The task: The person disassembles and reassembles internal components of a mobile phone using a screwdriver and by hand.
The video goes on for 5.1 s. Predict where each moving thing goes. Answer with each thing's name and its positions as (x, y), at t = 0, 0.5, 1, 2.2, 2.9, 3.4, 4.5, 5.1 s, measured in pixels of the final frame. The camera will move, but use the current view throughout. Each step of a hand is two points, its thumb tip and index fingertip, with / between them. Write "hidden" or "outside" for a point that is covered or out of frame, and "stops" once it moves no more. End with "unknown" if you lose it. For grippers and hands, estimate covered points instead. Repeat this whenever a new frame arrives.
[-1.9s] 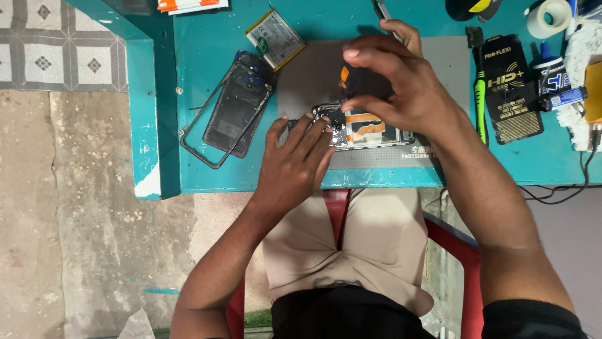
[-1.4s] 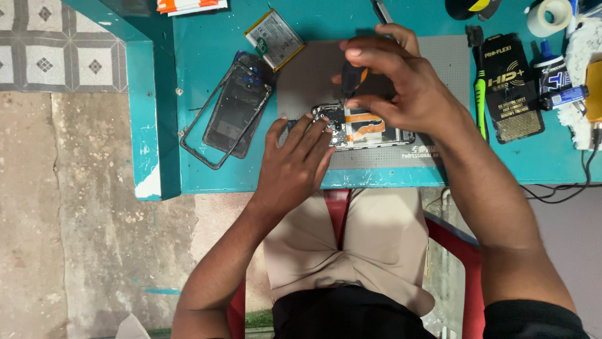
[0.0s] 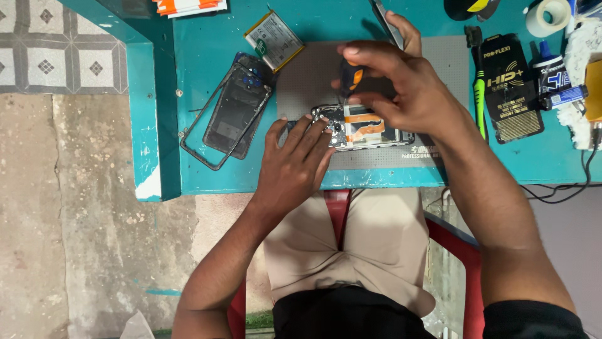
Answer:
black and orange screwdriver: (351, 78) (349, 80) (350, 79) (374, 60) (415, 17) (411, 22) (397, 45) (395, 54)
left hand: (330, 152)/(326, 133) (330, 151)/(326, 132) (329, 152)/(327, 133) (329, 155)/(326, 137) (342, 86)/(346, 77) (346, 83)/(345, 79) (312, 106)/(317, 94) (314, 112)/(317, 97)
right hand: (352, 106)/(350, 60) (354, 103)/(351, 60) (349, 108)/(351, 61) (355, 92)/(388, 30) (390, 38)/(439, 1) (390, 45)/(429, 7) (369, 70)/(430, 10) (369, 83)/(428, 17)

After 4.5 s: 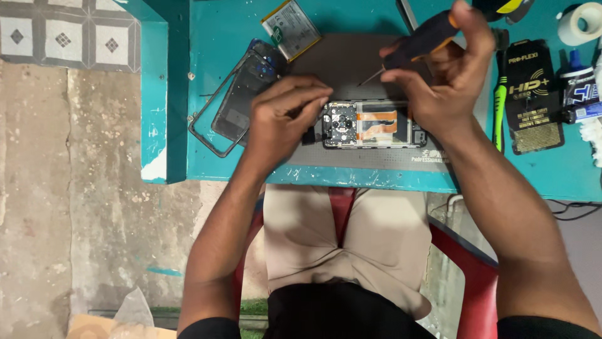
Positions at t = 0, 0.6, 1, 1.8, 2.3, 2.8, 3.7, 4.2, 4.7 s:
black and orange screwdriver: (417, 44) (414, 53) (416, 55) (406, 92) (398, 100) (385, 78) (415, 104) (409, 109) (400, 115)
left hand: (323, 100)/(328, 89) (324, 107)/(328, 92) (332, 113)/(329, 83) (333, 113)/(329, 77) (332, 112)/(328, 77) (333, 110)/(329, 80) (340, 128)/(360, 98) (342, 127)/(358, 97) (340, 129)/(356, 100)
right hand: (385, 67)/(457, 10) (383, 81)/(453, 18) (384, 86)/(462, 23) (377, 111)/(448, 73) (375, 115)/(393, 85) (358, 106)/(415, 52) (390, 120)/(454, 85) (380, 124)/(439, 93) (376, 129)/(428, 103)

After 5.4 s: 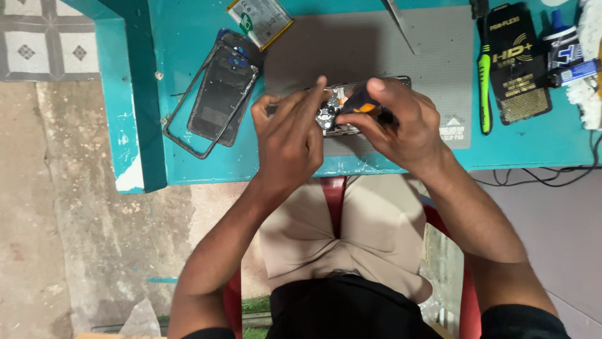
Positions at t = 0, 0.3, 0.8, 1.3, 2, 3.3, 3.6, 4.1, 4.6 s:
black and orange screwdriver: (360, 102) (363, 83) (353, 85) (353, 78) (350, 88) (345, 89) (343, 93) (350, 94) (345, 84)
left hand: (311, 119)/(322, 83) (319, 142)/(318, 122) (323, 146)/(318, 126) (329, 149)/(325, 127) stops
right hand: (341, 121)/(376, 79) (361, 105)/(377, 61) (340, 110)/(361, 57) (331, 110)/(360, 51) (340, 116)/(354, 70) (328, 115)/(347, 72) (329, 120)/(343, 72) (328, 124)/(352, 67) (329, 115)/(344, 65)

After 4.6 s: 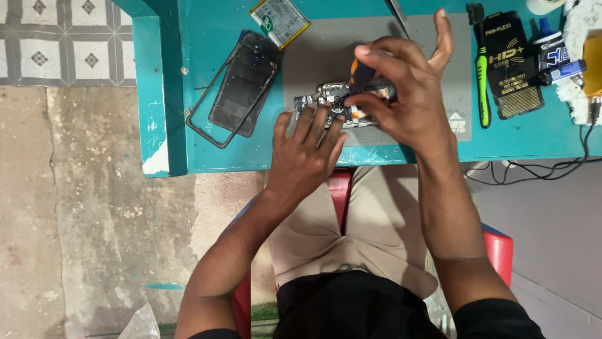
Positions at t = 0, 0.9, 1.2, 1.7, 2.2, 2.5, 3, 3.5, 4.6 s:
right hand: (344, 106)/(362, 54) (340, 114)/(359, 56) (346, 114)/(366, 55) (342, 110)/(355, 59) (347, 112)/(352, 62) (340, 111)/(357, 63) (343, 116)/(370, 57) (339, 108)/(361, 57) (336, 117)/(354, 65)

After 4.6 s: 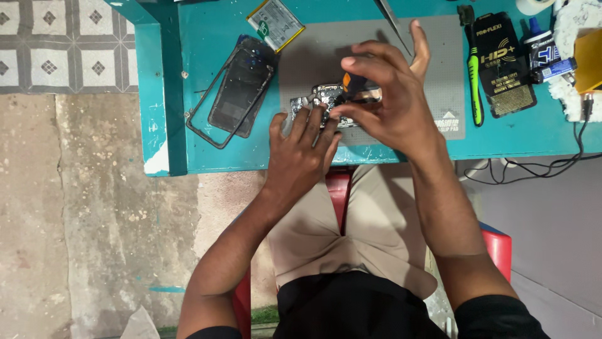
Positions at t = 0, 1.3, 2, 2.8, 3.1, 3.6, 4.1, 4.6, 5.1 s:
black and orange screwdriver: (352, 83) (355, 75) (355, 77) (358, 75) (347, 80) (360, 84) (362, 73) (359, 80) (358, 81)
right hand: (332, 114)/(348, 63) (331, 109)/(356, 51) (333, 106)/(359, 54) (332, 110)/(360, 52) (335, 111)/(349, 60) (341, 111)/(362, 61) (347, 93)/(364, 49) (345, 108)/(359, 53) (341, 111)/(364, 55)

